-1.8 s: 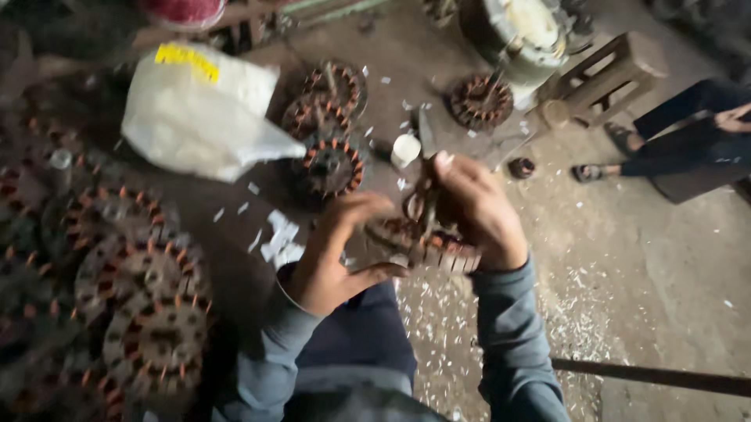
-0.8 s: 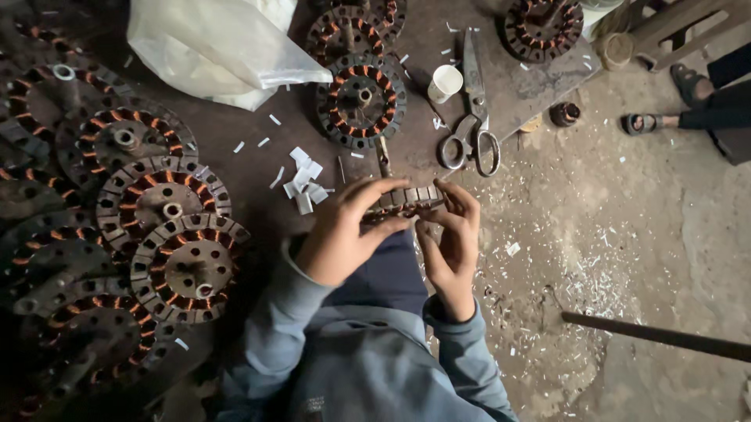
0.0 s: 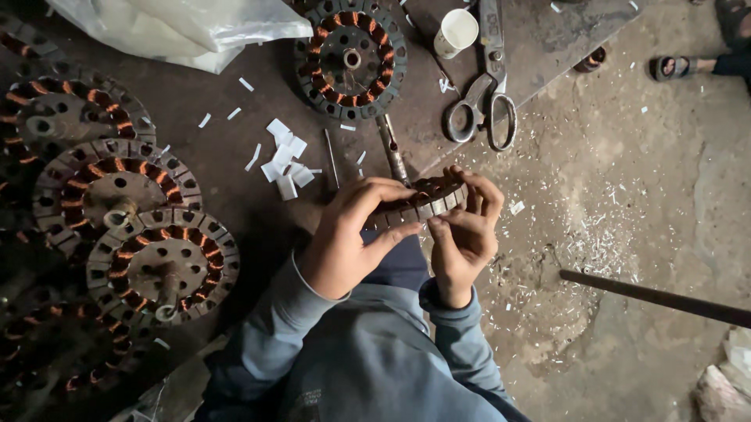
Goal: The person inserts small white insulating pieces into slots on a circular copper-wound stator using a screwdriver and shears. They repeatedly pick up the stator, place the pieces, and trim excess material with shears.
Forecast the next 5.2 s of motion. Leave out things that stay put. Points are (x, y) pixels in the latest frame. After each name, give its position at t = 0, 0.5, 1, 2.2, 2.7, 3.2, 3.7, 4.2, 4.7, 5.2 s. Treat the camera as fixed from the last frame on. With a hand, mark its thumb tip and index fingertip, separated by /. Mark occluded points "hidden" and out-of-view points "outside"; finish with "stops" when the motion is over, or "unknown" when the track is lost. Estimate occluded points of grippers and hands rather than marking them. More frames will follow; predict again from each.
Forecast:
copper-wound stator with shaft: (417, 205) (410, 199) (414, 201) (393, 209) (389, 213) (386, 215) (377, 209) (372, 206) (376, 206) (365, 187)
blue-handled screwdriver: (333, 171) (333, 171) (333, 171) (464, 285) (448, 303) (430, 281) (510, 298) (476, 243) (413, 250) (454, 285)
left hand: (417, 225)/(410, 190) (417, 220)/(402, 191) (410, 223)/(404, 190) (400, 236)/(384, 198) (391, 240)/(381, 202) (383, 242)/(383, 205) (386, 229)/(366, 205) (371, 227)/(356, 204) (381, 226)/(368, 201) (378, 206)/(355, 183)
right hand: (432, 218)/(442, 217) (424, 228)/(433, 224) (345, 240)/(358, 217) (497, 273)/(528, 247) (457, 290)/(498, 253) (432, 268)/(464, 243) (545, 299)/(577, 276) (512, 243)/(531, 226) (427, 252)/(399, 225) (459, 282)/(477, 268)

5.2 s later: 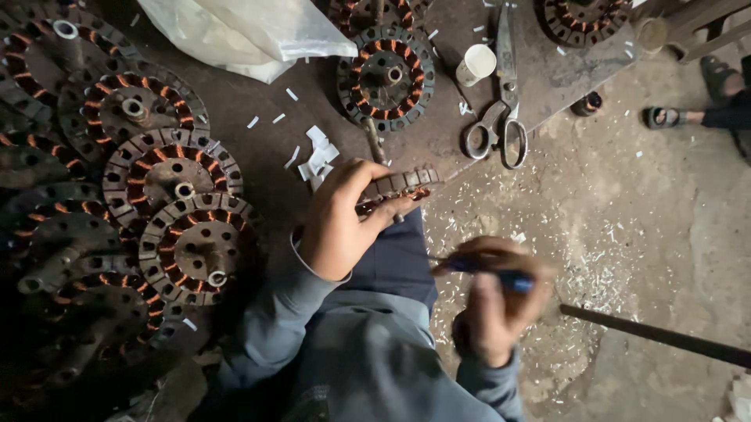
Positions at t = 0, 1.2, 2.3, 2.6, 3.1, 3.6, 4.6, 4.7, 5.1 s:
copper-wound stator with shaft: (394, 188) (389, 166) stops
blue-handled screwdriver: (479, 270) (369, 230) stops
large metal shears: (505, 97) (505, 97) (519, 232) (451, 248) (415, 252) (399, 254) (396, 242) (398, 243) (515, 139)
small white insulating piece: hidden hidden hidden (311, 164) (311, 171) (335, 185) (393, 218) (403, 217) (370, 195)
left hand: (409, 201)/(389, 179) (322, 154)/(322, 141) (313, 162)/(298, 163) (314, 164)/(305, 160) (310, 174)/(310, 164) (319, 172)/(292, 174) (371, 229)/(373, 215) (381, 233)/(379, 219) (363, 201)/(363, 186)
right hand: (481, 271)/(499, 257) (487, 152)/(507, 142) (472, 258)/(466, 242) (423, 294)/(418, 258) (395, 297)/(398, 251) (384, 305)/(390, 267) (377, 278)/(399, 274) (381, 280)/(402, 282) (486, 177)/(495, 185)

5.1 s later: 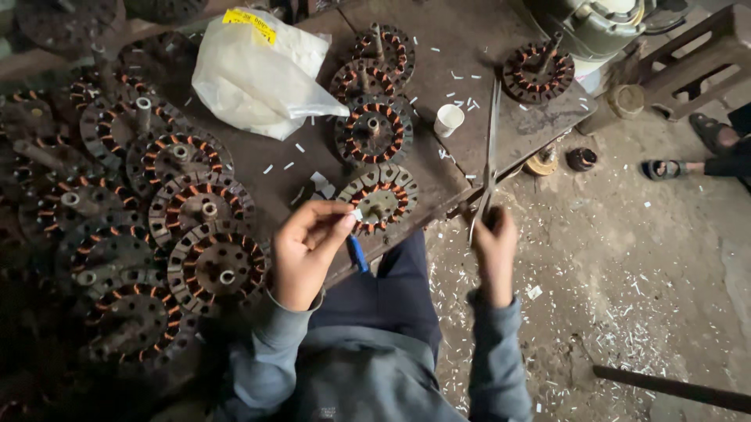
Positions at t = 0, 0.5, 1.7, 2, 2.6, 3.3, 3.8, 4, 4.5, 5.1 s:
copper-wound stator with shaft: (378, 199) (378, 199) (390, 216) (391, 218) (392, 220) (395, 223) (398, 221) (399, 221) (403, 215) (405, 221)
large metal shears: (489, 176) (478, 136) stops
small white insulating piece: (356, 215) (384, 217) (398, 221) (398, 221) (401, 219) hidden hidden hidden hidden hidden
left hand: (349, 220)/(349, 208) (374, 222)/(372, 214) (388, 224)/(386, 194) (386, 223)/(385, 196) (388, 225)/(390, 198) (379, 227)/(384, 196) (381, 225)/(383, 195) (382, 225)/(384, 195) (378, 225)/(388, 185) (392, 222)/(394, 190)
right hand: (469, 211)/(479, 219) (453, 188)/(457, 171) (411, 227)/(410, 220) (417, 234)/(408, 220) (411, 229)/(406, 221) (398, 257)/(393, 230) (409, 254)/(399, 224) (415, 255)/(402, 226) (402, 232)/(399, 217) (425, 229)/(413, 220)

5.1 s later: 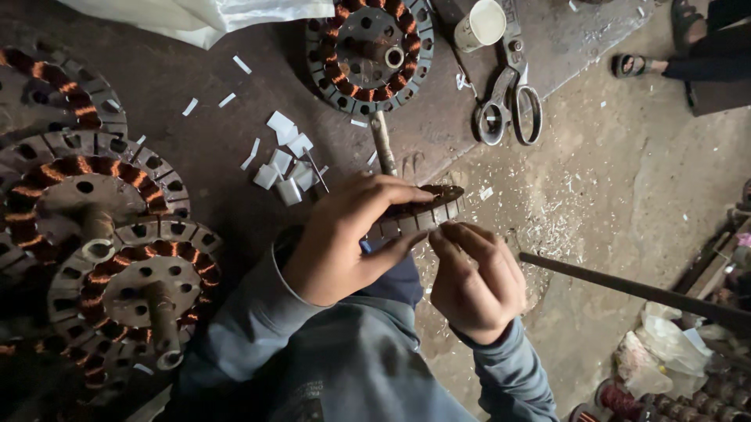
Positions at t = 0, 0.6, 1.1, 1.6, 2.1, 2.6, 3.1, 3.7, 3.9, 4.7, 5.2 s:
copper-wound stator with shaft: (418, 211) (418, 220) (421, 221) (421, 219) (413, 223) (407, 220) (408, 233) (408, 248) (404, 244) (400, 239) (381, 245)
left hand: (414, 236)/(424, 197) (415, 245)/(427, 211) (416, 244)/(430, 205) (408, 248)/(427, 204) (405, 248)/(419, 210) (399, 242)/(409, 209) (419, 258)/(414, 220) (410, 276)/(417, 245) (413, 272)/(413, 240) (376, 267)/(396, 237) unknown
right hand: (452, 237)/(442, 233) (451, 246)/(459, 246) (448, 234)/(450, 245) (446, 247)/(442, 243) (448, 265)/(432, 244) (431, 264)/(421, 240) (428, 245)/(451, 198) (412, 288)/(434, 237) (417, 266)/(434, 225) (408, 245)/(421, 223) (372, 275)/(395, 223)

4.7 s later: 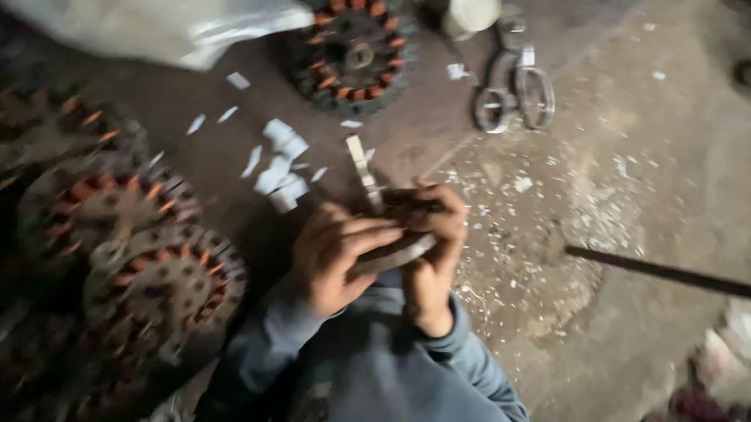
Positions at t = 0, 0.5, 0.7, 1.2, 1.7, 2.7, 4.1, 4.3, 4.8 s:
copper-wound stator with shaft: (393, 234) (369, 241) (375, 244) (380, 245) (379, 240) (374, 209) stops
blue-handled screwdriver: (310, 184) (310, 184) (310, 184) (310, 184) (310, 184) (382, 237) (459, 261) (469, 257) (464, 228)
right hand: (401, 240)/(413, 218) (363, 271)/(383, 219) (383, 278)/(394, 228) (396, 291)/(417, 238) (392, 270)/(417, 213) (390, 252)/(398, 240) (486, 274)/(514, 222) (491, 269)/(520, 224) (494, 231)/(518, 206)

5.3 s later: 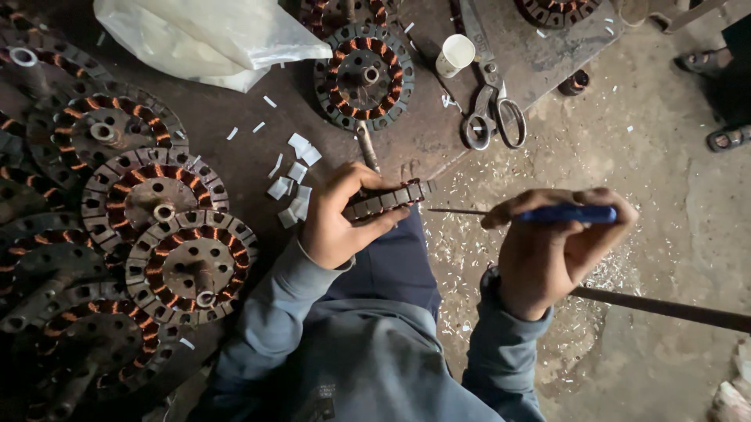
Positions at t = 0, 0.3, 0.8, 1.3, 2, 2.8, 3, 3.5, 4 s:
copper-wound stator with shaft: (388, 200) (389, 200) (389, 201) (348, 198) (374, 181) (367, 197) (366, 196) (383, 179) (382, 173)
blue-handled screwdriver: (522, 213) (493, 192) (469, 188) (431, 174) (426, 225) (420, 279) (375, 272) (380, 221) (349, 229)
left hand: (401, 212)/(386, 189) (398, 213)/(385, 190) (394, 214)/(380, 192) (358, 206)/(343, 183) (347, 214)/(337, 188) (377, 207)/(364, 182) (379, 208)/(367, 181) (391, 194)/(382, 161) (375, 168)/(355, 124)
right hand: (565, 217)/(578, 199) (533, 190)/(538, 176) (492, 191)/(503, 163) (430, 189)/(444, 157) (376, 254)/(369, 205) (418, 286)/(440, 279) (376, 288)/(385, 289) (343, 275)/(349, 250) (361, 241)/(377, 217)

